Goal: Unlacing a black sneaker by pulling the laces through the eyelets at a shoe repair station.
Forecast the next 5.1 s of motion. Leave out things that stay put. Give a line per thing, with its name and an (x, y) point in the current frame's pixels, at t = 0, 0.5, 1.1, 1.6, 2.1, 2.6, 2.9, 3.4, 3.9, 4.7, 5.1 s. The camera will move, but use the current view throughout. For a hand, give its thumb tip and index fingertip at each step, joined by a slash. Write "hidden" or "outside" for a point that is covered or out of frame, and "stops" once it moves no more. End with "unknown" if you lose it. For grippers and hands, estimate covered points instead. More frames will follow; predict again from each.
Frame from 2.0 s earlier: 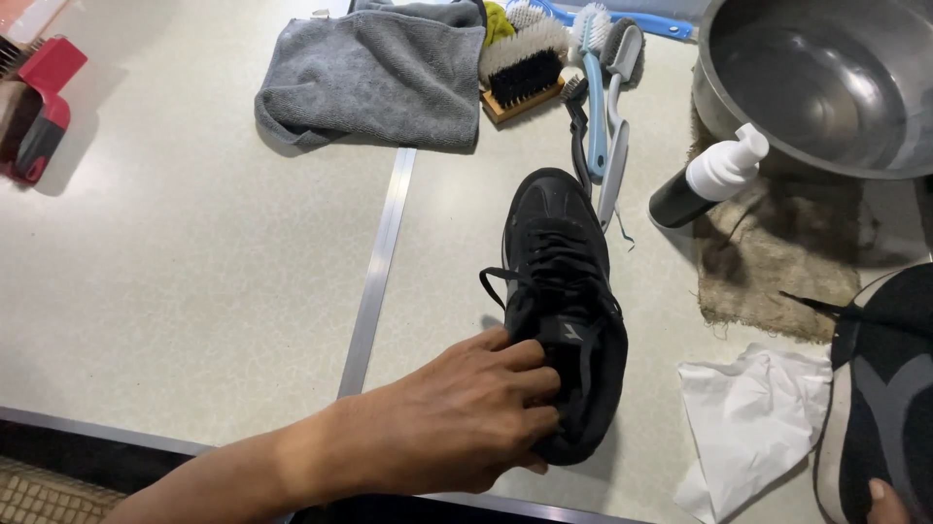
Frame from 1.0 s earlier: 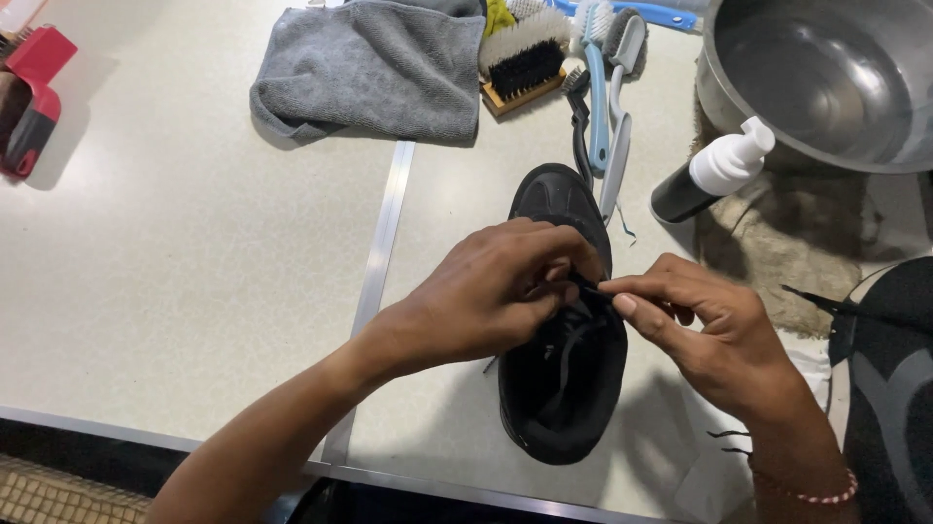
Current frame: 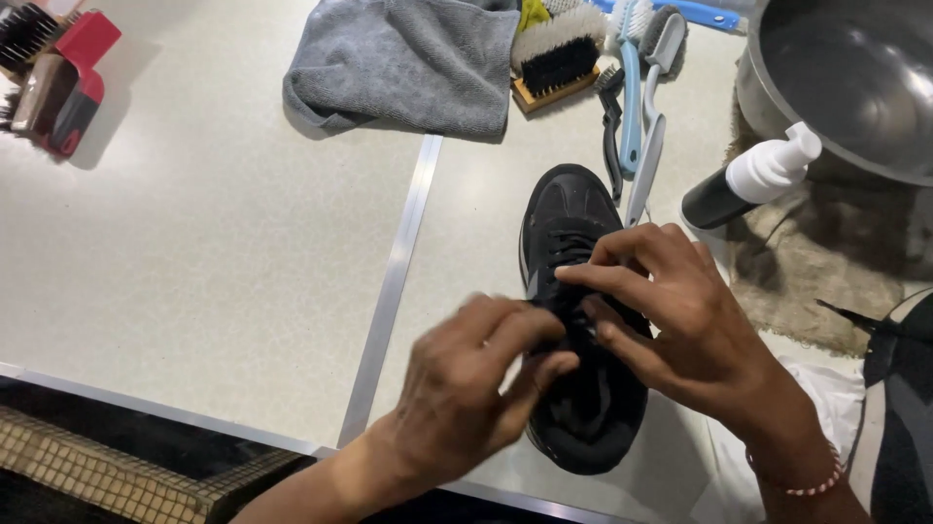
black sneaker: (582, 317) (580, 318) (581, 322) (577, 319) (566, 313) (556, 312) (557, 311) (557, 312) (561, 311) (554, 312) (553, 310)
black shoelace: (569, 298) (551, 303) (551, 311) (548, 302) (530, 292) (527, 282) (529, 271) (524, 289) (532, 280) stops
left hand: (574, 366)/(561, 352) (579, 358)/(579, 342) (561, 402)/(553, 386) (535, 335)/(537, 292) (526, 328)/(517, 301) (507, 322)/(508, 299) (522, 318)/(513, 292) (512, 314)/(513, 294) (519, 305)/(520, 290) (517, 303)/(510, 303) (512, 302)/(513, 287)
right hand: (592, 311)/(564, 263) (566, 296)/(554, 274) (569, 308)/(545, 280) (561, 315)/(537, 281) (552, 300)/(526, 280) (535, 264)/(521, 268) (551, 253)/(529, 234) (566, 282)/(512, 274) (538, 289)/(550, 288) (551, 284)/(506, 254) (531, 286)/(540, 281)

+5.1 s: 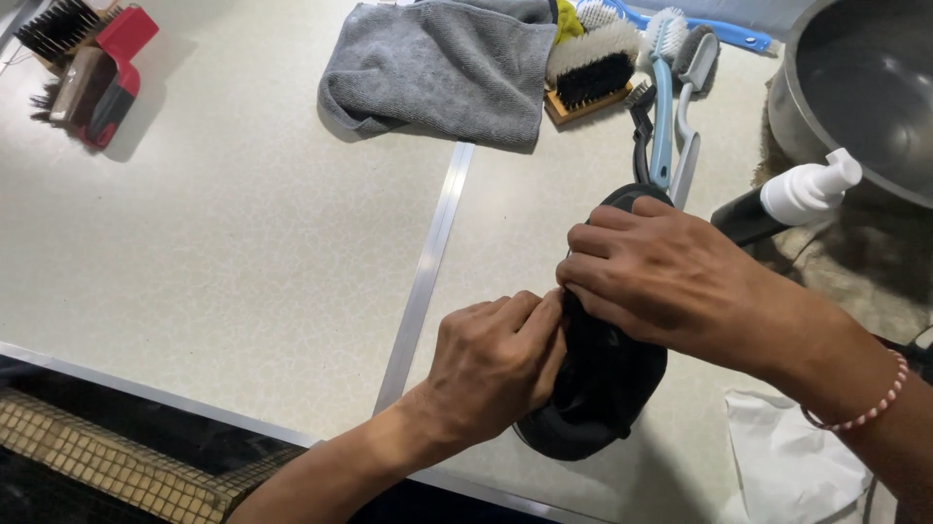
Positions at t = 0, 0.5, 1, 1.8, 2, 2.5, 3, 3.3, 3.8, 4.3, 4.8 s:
black sneaker: (602, 323) (610, 328) (609, 326) (608, 321) (608, 317) (613, 318) (608, 318) (602, 320) (597, 316) (605, 314) (621, 316)
black shoelace: (569, 291) (572, 241) (565, 251) (567, 282) (564, 274) (568, 263) (568, 257) (572, 230) (533, 205) (608, 248) (636, 267)
left hand: (560, 314)/(562, 299) (561, 317)/(562, 301) (564, 318)/(566, 299) (559, 311)/(563, 292) (558, 309)/(562, 290) (568, 307)/(568, 286) (580, 280)/(576, 278) (557, 269)/(565, 279) (476, 197)/(482, 209) (561, 276)/(557, 227) (647, 339)/(620, 317)
right hand: (575, 298)/(582, 293) (596, 168)/(599, 183) (612, 229)/(564, 200) (569, 276)/(578, 274) (567, 266)/(569, 261) (568, 245)/(558, 239) (574, 247)/(561, 229) (589, 310)/(577, 272) (585, 311)/(572, 266) (688, 288)/(673, 293) (683, 340)/(673, 329)

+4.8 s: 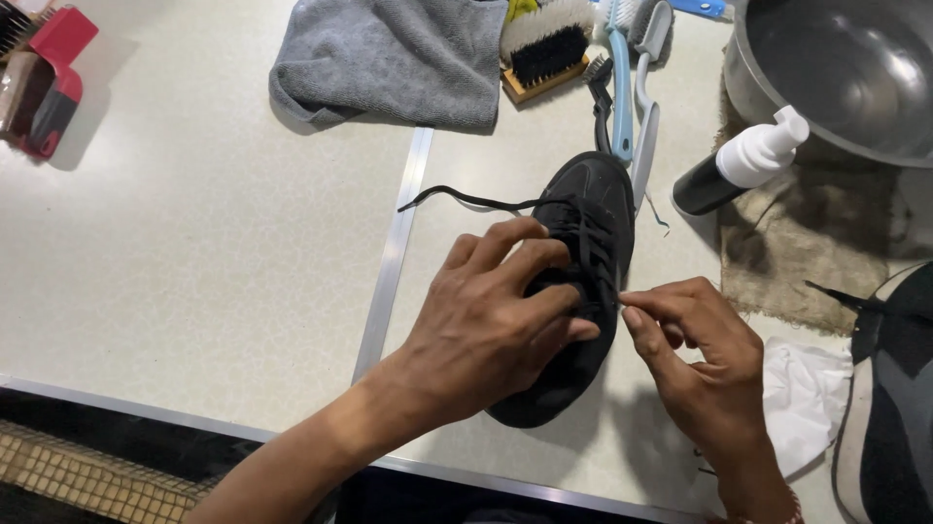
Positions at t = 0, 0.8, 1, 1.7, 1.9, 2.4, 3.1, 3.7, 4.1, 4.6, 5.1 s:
black shoelace: (576, 240) (577, 246) (585, 239) (556, 206) (559, 205) (564, 204) (602, 231) (606, 238) (617, 244) (598, 235) (630, 234)
left hand: (590, 311)/(563, 291) (612, 334)/(584, 278) (615, 348)/(609, 267) (626, 269)/(623, 276) (621, 282)/(627, 281) (612, 273)/(625, 272) (614, 293)/(632, 300) (601, 274)/(615, 282) (602, 278)/(619, 284) (581, 306)/(574, 322) (610, 279)/(612, 256)
right hand: (634, 310)/(624, 301) (633, 274)/(626, 268) (640, 259)/(636, 260) (630, 277)/(636, 263) (633, 259)/(629, 256) (632, 272)/(634, 267) (663, 262)/(657, 234) (652, 268)/(637, 247) (661, 253)/(648, 244) (639, 296)/(629, 269) (641, 293)/(630, 271)

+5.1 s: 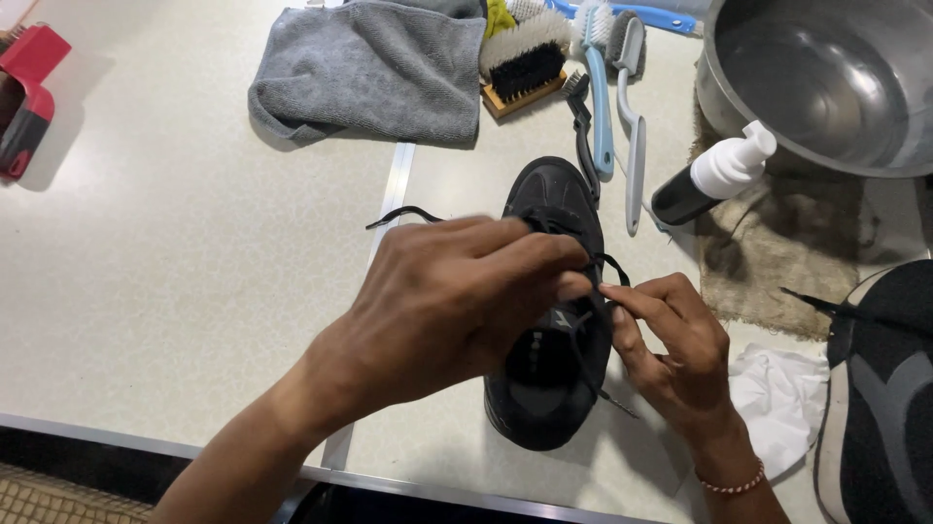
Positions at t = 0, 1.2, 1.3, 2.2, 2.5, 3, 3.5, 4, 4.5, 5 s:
black sneaker: (550, 303) (539, 301) (538, 302) (536, 298) (537, 304) (536, 302) (542, 308) stops
black shoelace: (595, 262) (651, 284) (649, 281) (625, 277) (646, 304) (560, 263) (604, 267) (586, 268) (472, 244) (559, 310)
left hand: (582, 301)/(584, 277) (563, 305)/(601, 306) (565, 306)/(602, 305) (553, 300)/(599, 292) (577, 309)/(604, 291) (521, 261)/(527, 252) (566, 298)/(557, 297) (550, 292)/(545, 285) (328, 272)/(352, 146) outside/(515, 514)
right hand: (619, 307)/(608, 285) (707, 268)/(697, 263) (695, 274)/(689, 253) (628, 289)/(621, 286) (700, 279)/(676, 282) (581, 311)/(574, 279) (583, 315)/(612, 298) (581, 313)/(605, 314) (596, 315)/(621, 322) (580, 320)/(607, 316)

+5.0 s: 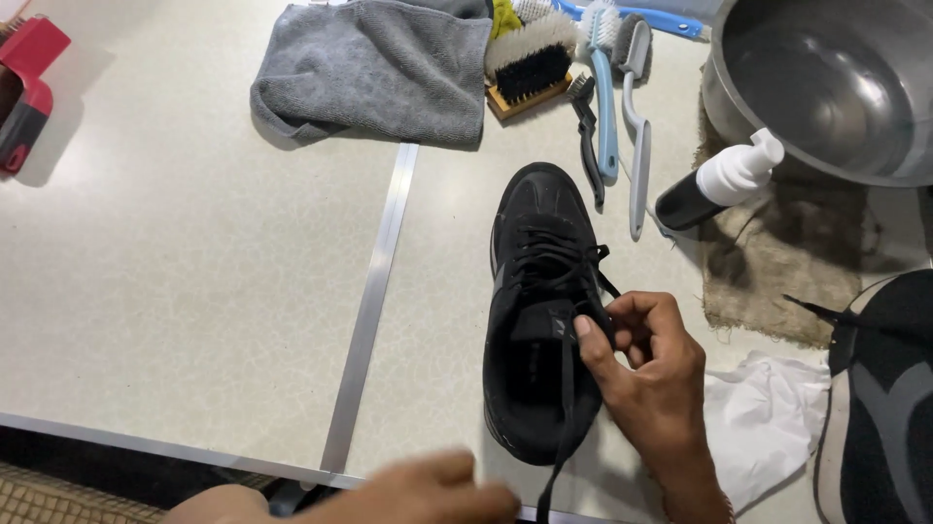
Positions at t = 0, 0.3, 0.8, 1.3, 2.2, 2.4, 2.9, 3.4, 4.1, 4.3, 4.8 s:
black shoelace: (566, 313) (586, 276) (601, 283) (596, 279) (597, 261) (597, 288) (598, 314) (610, 286) (609, 299) (600, 247) (612, 300)
left hand: outside/(523, 520) (556, 307)/(570, 287) (578, 281)/(568, 279) (583, 267)/(589, 267) (582, 239)/(583, 231) (566, 269)/(613, 261) (593, 292)/(572, 289) (585, 256)/(575, 260) (588, 261)/(572, 278) (585, 195)/(595, 204) (565, 271)/(583, 289)
right hand: (586, 324)/(613, 319) (583, 332)/(609, 315) (591, 325)/(599, 327) (598, 328)/(596, 317) (594, 335)/(596, 332) (587, 338)/(589, 332) (585, 334)/(600, 348) (592, 332)/(606, 349) (594, 331)/(612, 356) (596, 336)/(610, 336) (590, 330)/(608, 349)

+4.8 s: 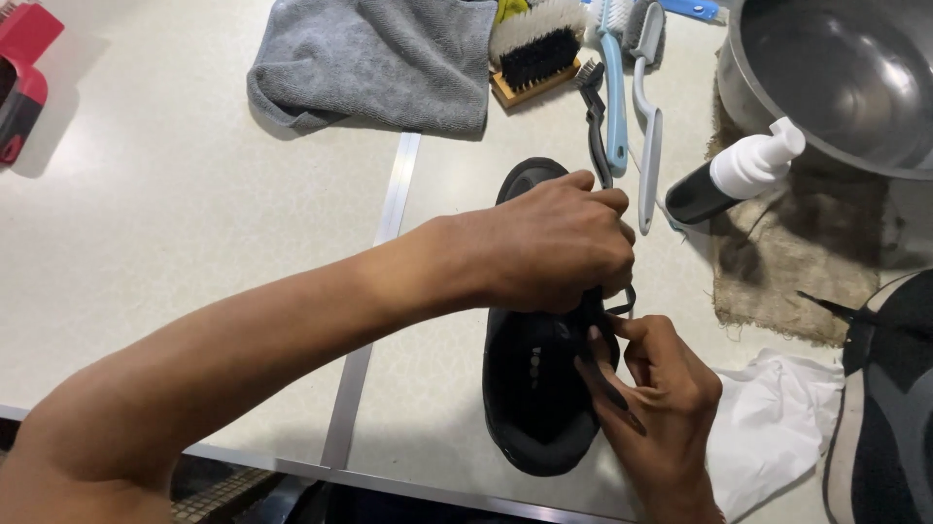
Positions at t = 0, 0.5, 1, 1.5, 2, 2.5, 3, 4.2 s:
black shoelace: (617, 298) (597, 220) (605, 224) (618, 282) (610, 247) (549, 259) (533, 262) (545, 263)
left hand: (568, 270)/(587, 288) (582, 155)/(600, 172) (556, 170)/(591, 167) (586, 267)/(583, 289) (614, 172)/(663, 160) (518, 265)/(494, 284) (506, 277)/(513, 276) (522, 277)/(505, 287)
right hand: (594, 332)/(613, 352) (602, 335)/(615, 334) (603, 327)/(616, 328) (602, 330)/(616, 317) (592, 336)/(610, 324) (623, 296)/(620, 285) (559, 268)/(557, 261) (532, 361)/(542, 313)

